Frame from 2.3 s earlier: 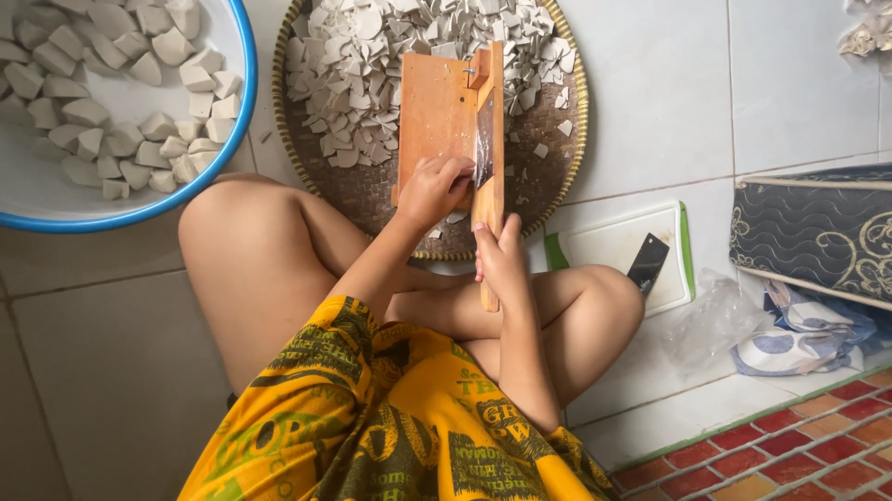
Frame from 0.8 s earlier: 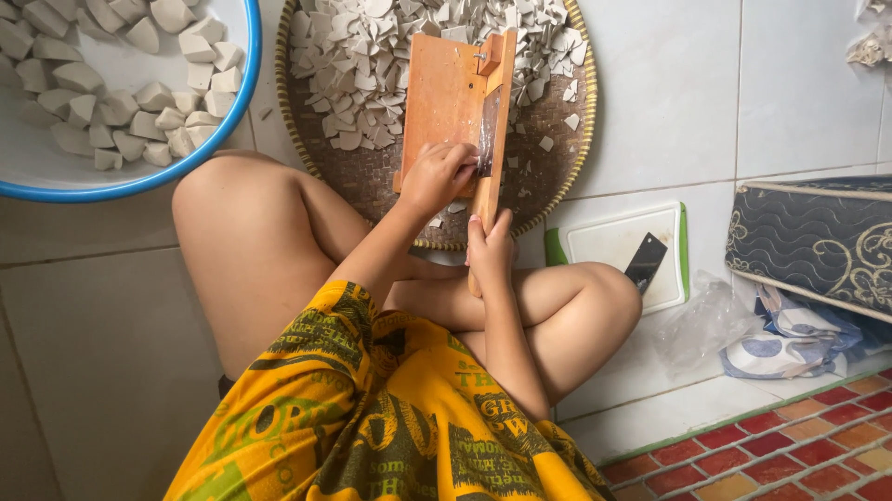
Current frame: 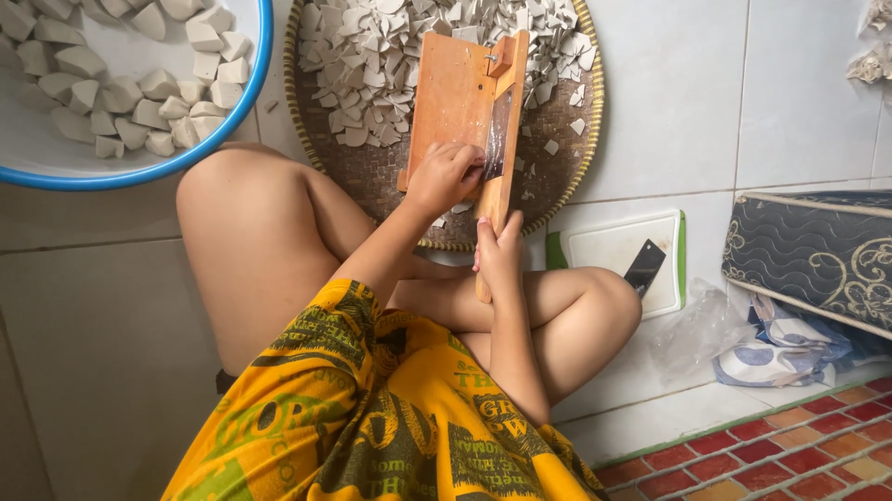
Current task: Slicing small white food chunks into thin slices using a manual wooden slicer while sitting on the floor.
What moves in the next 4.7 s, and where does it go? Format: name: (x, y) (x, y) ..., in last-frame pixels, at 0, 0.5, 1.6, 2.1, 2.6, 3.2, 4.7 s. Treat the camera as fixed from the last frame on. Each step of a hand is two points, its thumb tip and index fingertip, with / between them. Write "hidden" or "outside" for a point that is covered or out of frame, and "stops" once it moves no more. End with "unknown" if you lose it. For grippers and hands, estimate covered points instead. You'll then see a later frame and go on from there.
left hand: (481, 169)/(479, 160) (478, 171)/(480, 162) (477, 165)/(481, 162) (478, 166)/(483, 159) (477, 170)/(484, 159) (477, 168)/(483, 162) (537, 197)/(546, 183)

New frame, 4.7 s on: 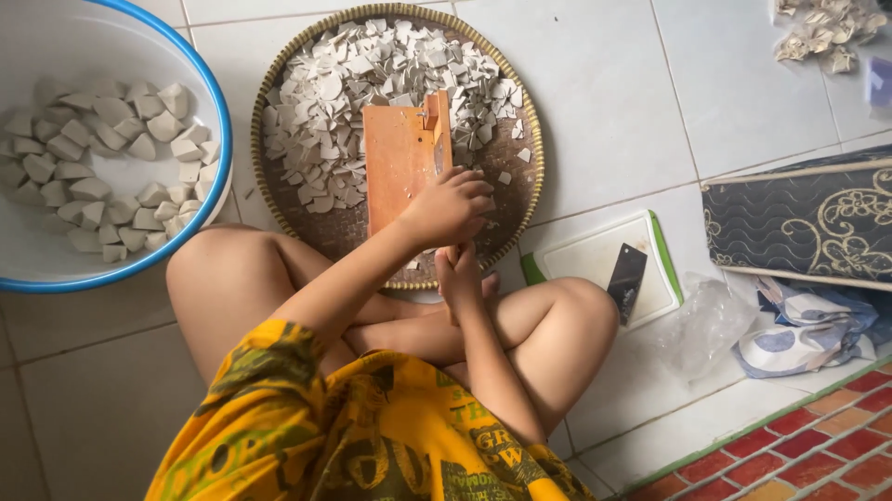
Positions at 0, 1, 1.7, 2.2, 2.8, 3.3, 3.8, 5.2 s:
white food wedge: hidden hidden (192, 156) (256, 168) (410, 195) (422, 195) (420, 197) (387, 192)
left hand: (484, 219)/(489, 205) (179, 145)/(182, 131) (176, 169)/(185, 146) (274, 164)/(266, 144) (409, 192)/(417, 178) (424, 207)/(423, 187) (425, 207)/(426, 192) (381, 196)/(381, 170)
right hand: (439, 251)/(450, 252) (438, 258)/(445, 257) (440, 251)/(449, 253) (436, 253)/(449, 251) (433, 252)/(443, 252) (434, 254)/(444, 253) (434, 250)/(443, 251) (652, 286)/(664, 287)

